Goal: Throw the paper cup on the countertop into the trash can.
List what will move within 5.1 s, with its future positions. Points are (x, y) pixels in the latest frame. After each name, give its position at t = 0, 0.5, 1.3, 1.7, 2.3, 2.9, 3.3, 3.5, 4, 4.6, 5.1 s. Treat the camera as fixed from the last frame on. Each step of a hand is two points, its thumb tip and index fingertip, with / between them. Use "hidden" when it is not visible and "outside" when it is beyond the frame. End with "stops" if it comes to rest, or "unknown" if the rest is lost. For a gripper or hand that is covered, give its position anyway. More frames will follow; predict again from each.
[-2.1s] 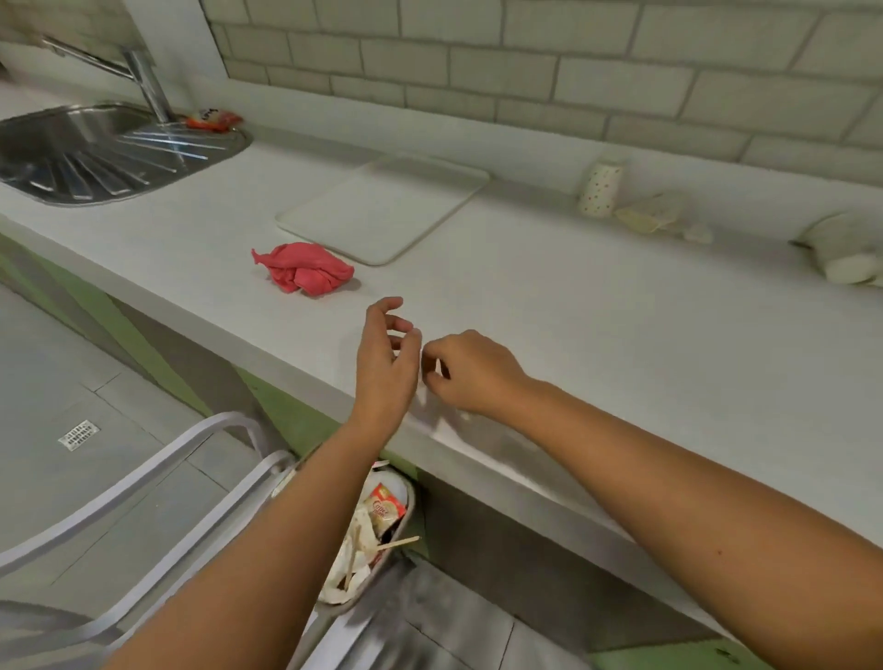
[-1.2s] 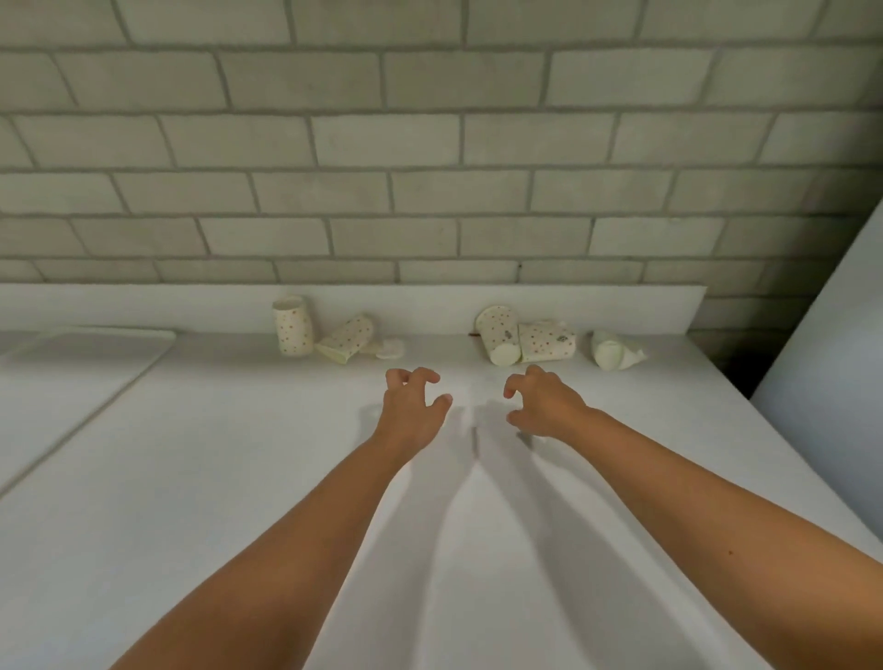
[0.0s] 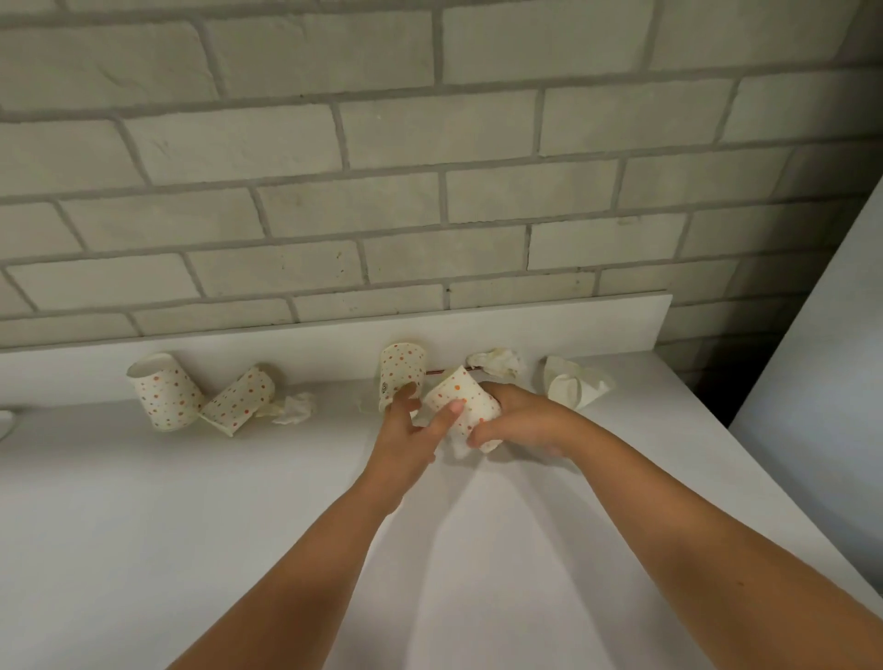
dented polka-dot paper cup: (465, 406) (424, 409) (449, 449) (474, 451) (389, 419) (333, 430) (340, 454) (331, 479) (334, 511) outside hidden
crushed white paper cup: (575, 383) (562, 398) (535, 429) (473, 375) (392, 367) (334, 375) (341, 393) (332, 408) (341, 433) outside hidden
polka-dot paper cup: (402, 373) (402, 373) (402, 373) (402, 373) (402, 373) (427, 410) (452, 455) (483, 500) stops
thin red straw: (441, 370) (441, 370) (441, 370) (450, 370) (463, 370) (469, 385) (489, 413) (506, 406) (557, 412) (339, 342) outside
left hand: (459, 398)/(426, 377) (445, 382)/(402, 375) (477, 483)/(432, 404) (511, 487)/(470, 411) (413, 411)/(384, 383) (357, 416)/(330, 393) (369, 443)/(331, 413) (359, 465)/(321, 427) (365, 499)/(318, 460) outside unknown
right hand: (463, 447)/(454, 409) (498, 364)/(498, 358) (521, 391)/(523, 391) (482, 333)/(478, 336) (512, 349)/(502, 350) (479, 376)/(477, 360) (532, 436)/(525, 432) (529, 452)/(518, 411) (564, 468)/(564, 456) (323, 409)/(340, 392) unknown

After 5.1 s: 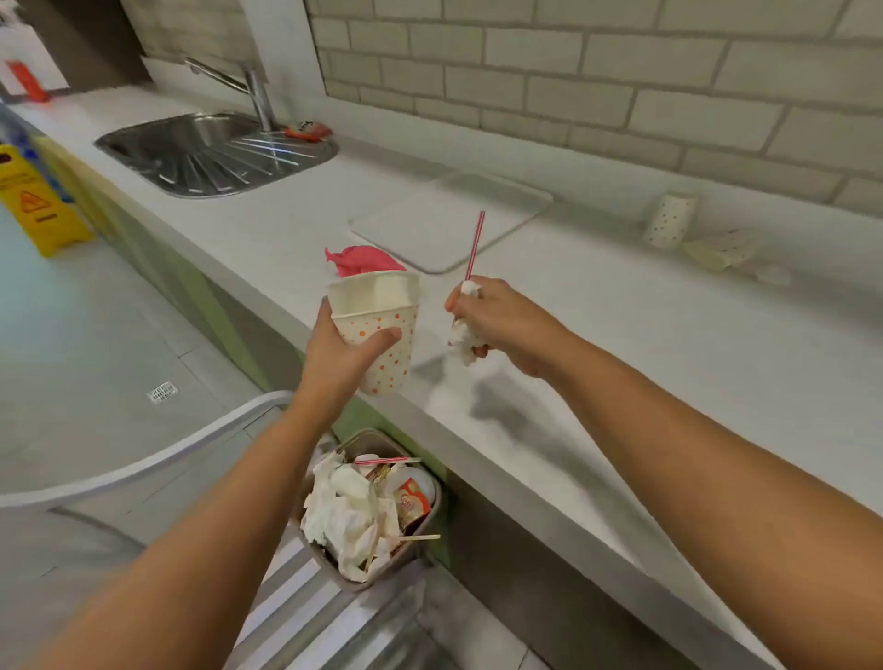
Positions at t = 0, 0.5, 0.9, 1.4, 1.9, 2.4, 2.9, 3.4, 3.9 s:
dented polka-dot paper cup: (378, 345) (283, 494) (292, 497) (336, 449) (363, 466) (365, 459) (379, 462) hidden hidden
crushed white paper cup: (374, 294) (279, 455) (288, 459) (324, 413) (337, 419) (352, 426) (369, 433) hidden hidden
crumpled white tissue: (465, 325) (373, 465) hidden hidden hidden hidden hidden hidden hidden
thin red straw: (475, 249) (365, 440) (364, 462) hidden hidden hidden hidden hidden hidden
left hand: (401, 332)/(364, 296) (311, 483)/(280, 451) (317, 488)/(289, 451) (338, 457)/(332, 419) (307, 455)/(280, 420) (309, 417)/(293, 385) (400, 323)/(407, 318) (677, 301)/(685, 301) (802, 318)/(805, 314)
right hand: (458, 307)/(449, 312) (369, 469)/(373, 465) (369, 484)/(379, 451) (324, 456)/(333, 403) (384, 481)/(367, 425) (353, 461)/(347, 416) (409, 372)/(419, 378) (690, 343)/(689, 349) outside

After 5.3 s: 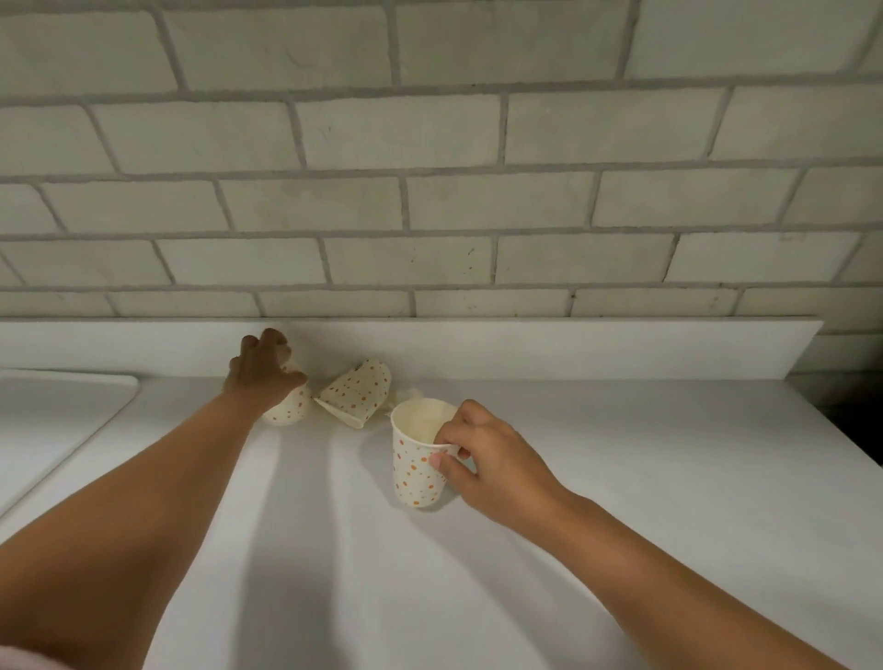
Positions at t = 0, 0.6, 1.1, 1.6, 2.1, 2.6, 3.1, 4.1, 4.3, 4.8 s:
polka-dot paper cup: (421, 452) (363, 362) (269, 474) (195, 468) (192, 476) (154, 484) outside hidden hidden outside
polka-dot paper cup: (286, 398) (303, 416) (276, 501) (215, 491) (210, 496) (175, 503) outside hidden hidden outside
flattened polka-dot paper cup: (355, 394) (355, 394) (355, 394) (355, 394) (355, 394) (351, 389) (332, 392) outside hidden outside
left hand: (301, 378)/(280, 345) (270, 404)/(281, 400) (310, 505)/(281, 418) (235, 489)/(196, 413) (229, 495)/(193, 418) (205, 486)/(149, 418) (41, 583)/outside unknown
right hand: (430, 443)/(427, 438) (415, 358)/(404, 373) (309, 442)/(308, 464) (381, 403)/(388, 395) (464, 375)/(462, 373) (386, 400)/(378, 376) (360, 400)/(351, 380) unknown

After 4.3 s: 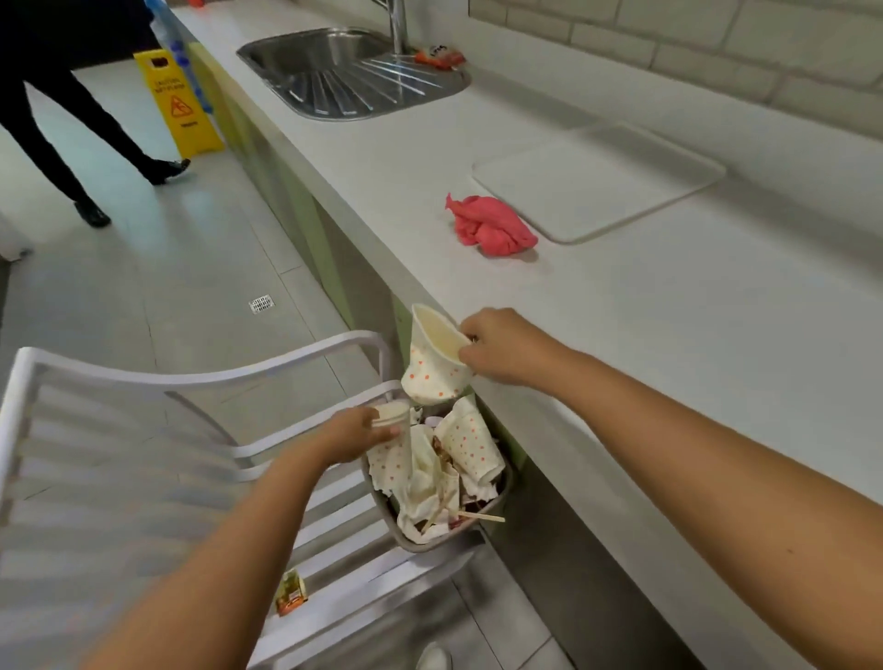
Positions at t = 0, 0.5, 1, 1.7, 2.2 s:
dented polka-dot paper cup: (469, 442) (469, 442) (469, 442) (469, 442) (457, 423)
flattened polka-dot paper cup: (436, 358) (414, 461) (419, 496) (431, 515) (431, 528)
left hand: (400, 427)/(382, 427) (405, 460)/(386, 417) (379, 456)/(361, 408) (415, 524)/(389, 473) (401, 514)/(386, 483)
right hand: (474, 350)/(482, 355) (446, 451)/(440, 458) (443, 477)/(440, 464) (432, 505)/(438, 482) (421, 428)/(440, 412)

